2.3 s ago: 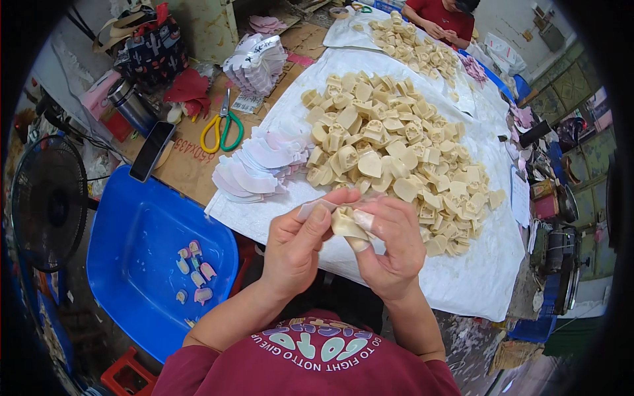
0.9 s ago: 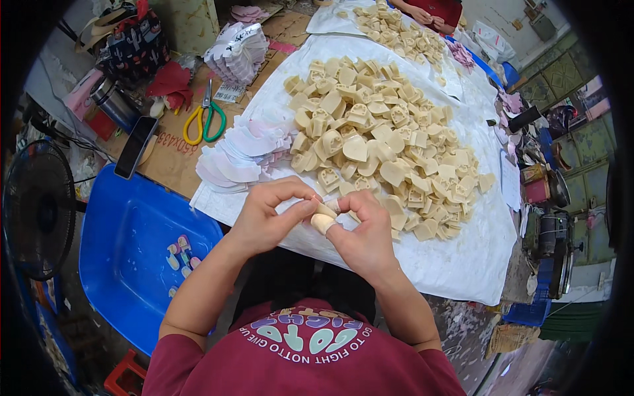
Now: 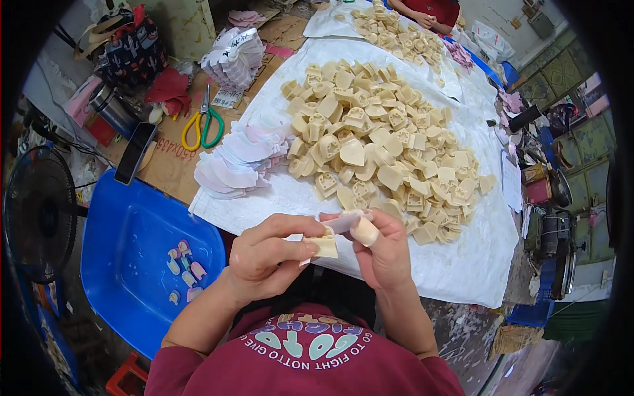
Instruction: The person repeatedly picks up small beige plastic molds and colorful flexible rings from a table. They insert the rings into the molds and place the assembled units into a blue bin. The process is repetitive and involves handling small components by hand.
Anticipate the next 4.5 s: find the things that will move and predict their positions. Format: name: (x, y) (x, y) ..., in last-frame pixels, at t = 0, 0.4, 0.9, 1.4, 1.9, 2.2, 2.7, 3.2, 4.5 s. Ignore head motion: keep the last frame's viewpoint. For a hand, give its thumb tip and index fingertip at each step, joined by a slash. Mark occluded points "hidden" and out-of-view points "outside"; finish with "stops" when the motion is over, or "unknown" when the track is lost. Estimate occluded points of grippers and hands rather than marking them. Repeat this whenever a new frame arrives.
beige plastic mold: (322, 245) (324, 222) (323, 220) (322, 226) (309, 210) (309, 221) (312, 208) (329, 205) (309, 212)
pink glitter strip with white backing: (339, 224) (332, 216) (327, 216) (318, 219) (310, 222) (310, 207) (318, 205) (327, 204) (310, 218)
left hand: (308, 255)/(315, 247) (312, 235)/(320, 227) (309, 222)/(312, 216) (316, 228)/(314, 225) (299, 198)/(314, 177) (298, 194)/(299, 166) (307, 193)/(305, 161) (335, 231)/(314, 159) (319, 220)/(299, 204)
right hand: (357, 226)/(340, 216) (342, 235)/(333, 214) (335, 232)/(329, 217) (330, 230)/(333, 222) (326, 228)/(329, 205) (323, 215)/(309, 191) (313, 219)/(312, 191) (334, 215)/(326, 181) (323, 208)/(315, 197)

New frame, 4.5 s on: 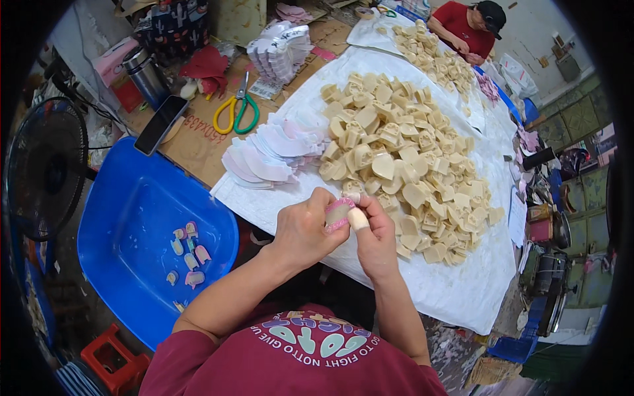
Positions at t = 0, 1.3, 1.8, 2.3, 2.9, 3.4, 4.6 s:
beige plastic mold: (353, 187) (353, 187) (353, 187) (353, 187) (353, 187) (357, 192) (402, 195)
blue strip with white backing: hidden hidden (282, 167) (284, 179) (250, 161) (250, 151) (376, 155)
left hand: (346, 223)/(330, 205) (243, 174)/(241, 174) (275, 180)/(280, 174) (284, 188)/(289, 190) (237, 164)/(252, 158) (239, 150)/(251, 141) (367, 143)/(376, 143)
right hand: (352, 213)/(346, 200) (274, 179)/(268, 166) (298, 177)/(296, 168) (302, 201)/(290, 193) (301, 198)/(295, 180) (361, 206)/(370, 185) (397, 209)/(418, 192)

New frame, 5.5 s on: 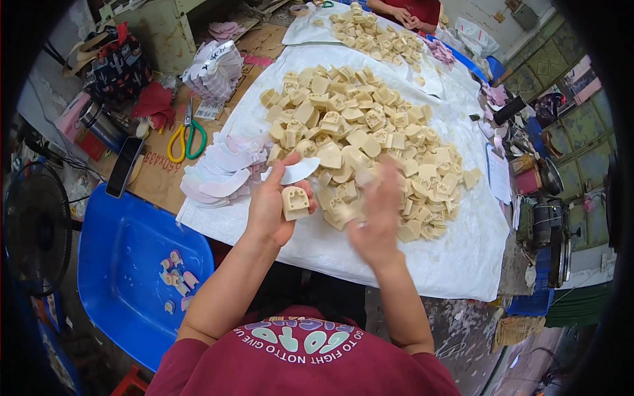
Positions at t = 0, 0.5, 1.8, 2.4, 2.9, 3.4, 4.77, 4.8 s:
beige plastic mold: (295, 202) (284, 228) (303, 210) (300, 215) (309, 210) (280, 218) (313, 212) (312, 210)
blue strip with white backing: (294, 172) (278, 178) (291, 208) (302, 209) (300, 209) (298, 209) (306, 210) (305, 210)
left hand: (277, 162)/(300, 159) (254, 171)/(273, 161) (282, 207)/(296, 201) (296, 210)/(302, 205) (293, 207)/(295, 203) (282, 234)/(273, 221) (312, 221)/(305, 213) (312, 221)/(304, 213)
right hand: (353, 200)/(362, 175) (304, 241)/(299, 221) (319, 230)/(318, 213) (313, 227)/(315, 211) (310, 223)/(320, 213) (333, 223)/(351, 183) (323, 223)/(322, 211) (321, 221)/(320, 211)

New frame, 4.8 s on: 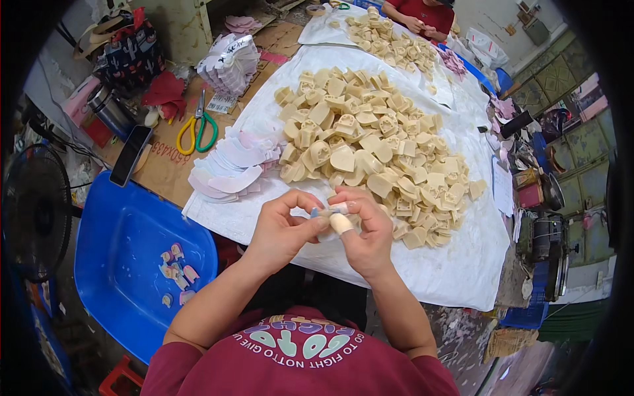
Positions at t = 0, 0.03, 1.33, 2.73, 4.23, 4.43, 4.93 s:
beige plastic mold: (328, 214) (326, 212) (309, 208) (318, 222) hidden hidden hidden
pink and yellow patterned strip with white backing: hidden hidden hidden hidden (245, 187) (248, 212) (275, 203)
left hand: (325, 223)/(318, 214) (324, 223)/(317, 214) (304, 195)/(307, 168) (312, 235)/(314, 206) (224, 236)/(217, 225) (240, 199)/(265, 202) (271, 192)/(286, 187)
right hand: (335, 226)/(335, 213) (333, 224)/(333, 214) (308, 223)/(308, 192) (338, 214)/(331, 203) (257, 190)/(251, 180) (264, 228)/(257, 217) (353, 225)/(346, 204)

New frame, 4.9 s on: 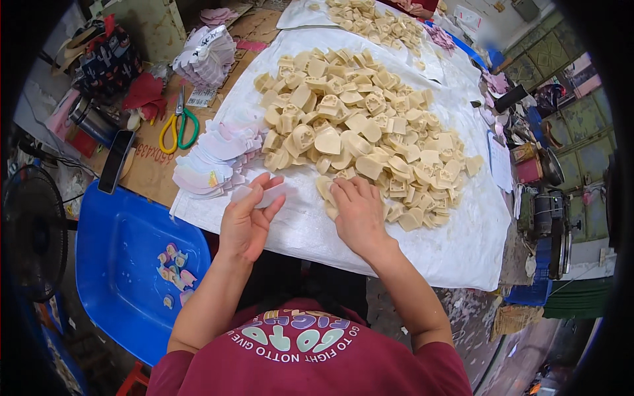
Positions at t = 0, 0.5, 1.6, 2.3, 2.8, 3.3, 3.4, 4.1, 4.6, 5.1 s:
beige plastic mold: (342, 180) (365, 183) (279, 219) (310, 211) (314, 197) (305, 213) (306, 216) (314, 210) (285, 216) (308, 216)
pink and yellow patterned strip with white backing: (260, 194) (311, 181) (289, 164) (288, 188) (297, 191) (304, 204) (304, 204) (303, 202) (302, 201) (315, 208)
left hand: (254, 184)/(270, 176) (299, 180)/(315, 173) (274, 159)/(283, 149) (268, 182)/(299, 168) (286, 195)/(298, 181) (296, 211)/(296, 204) (300, 217)/(300, 209) (295, 206)/(299, 201) (282, 229)/(276, 219) (294, 227)/(302, 223)
right hand: (345, 210)/(335, 188) (368, 186)/(370, 169) (287, 231)/(286, 206) (324, 217)/(328, 200) (329, 215)/(332, 201) (321, 224)/(321, 210) (319, 226)/(319, 213) (311, 221)/(321, 214) (321, 227)/(348, 163) (332, 220)/(318, 204)

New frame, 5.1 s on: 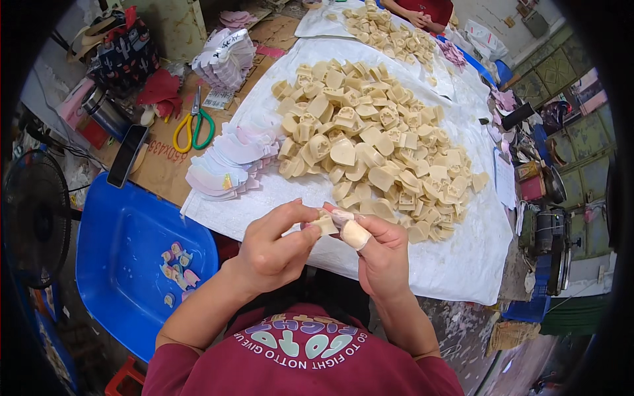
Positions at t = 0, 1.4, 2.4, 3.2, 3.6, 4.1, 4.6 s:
beige plastic mold: (325, 224) (337, 203) (322, 203) (327, 217) (321, 203) (307, 199) (232, 217)
pink and yellow patterned strip with white backing: (332, 217) (331, 193) (329, 205) (323, 225) (320, 217) (308, 209) (234, 221)
left hand: (310, 234)/(320, 230) (327, 203)/(323, 183) (316, 190)/(312, 154) (317, 228)/(325, 195) (327, 216)/(312, 197) (316, 207)/(294, 195) (241, 223)/(224, 212)
right hand: (348, 229)/(335, 213) (347, 205)/(352, 202) (311, 221)/(313, 179) (347, 206)/(334, 203) (341, 191)/(326, 182) (324, 194)/(312, 182) (263, 214)/(258, 195)

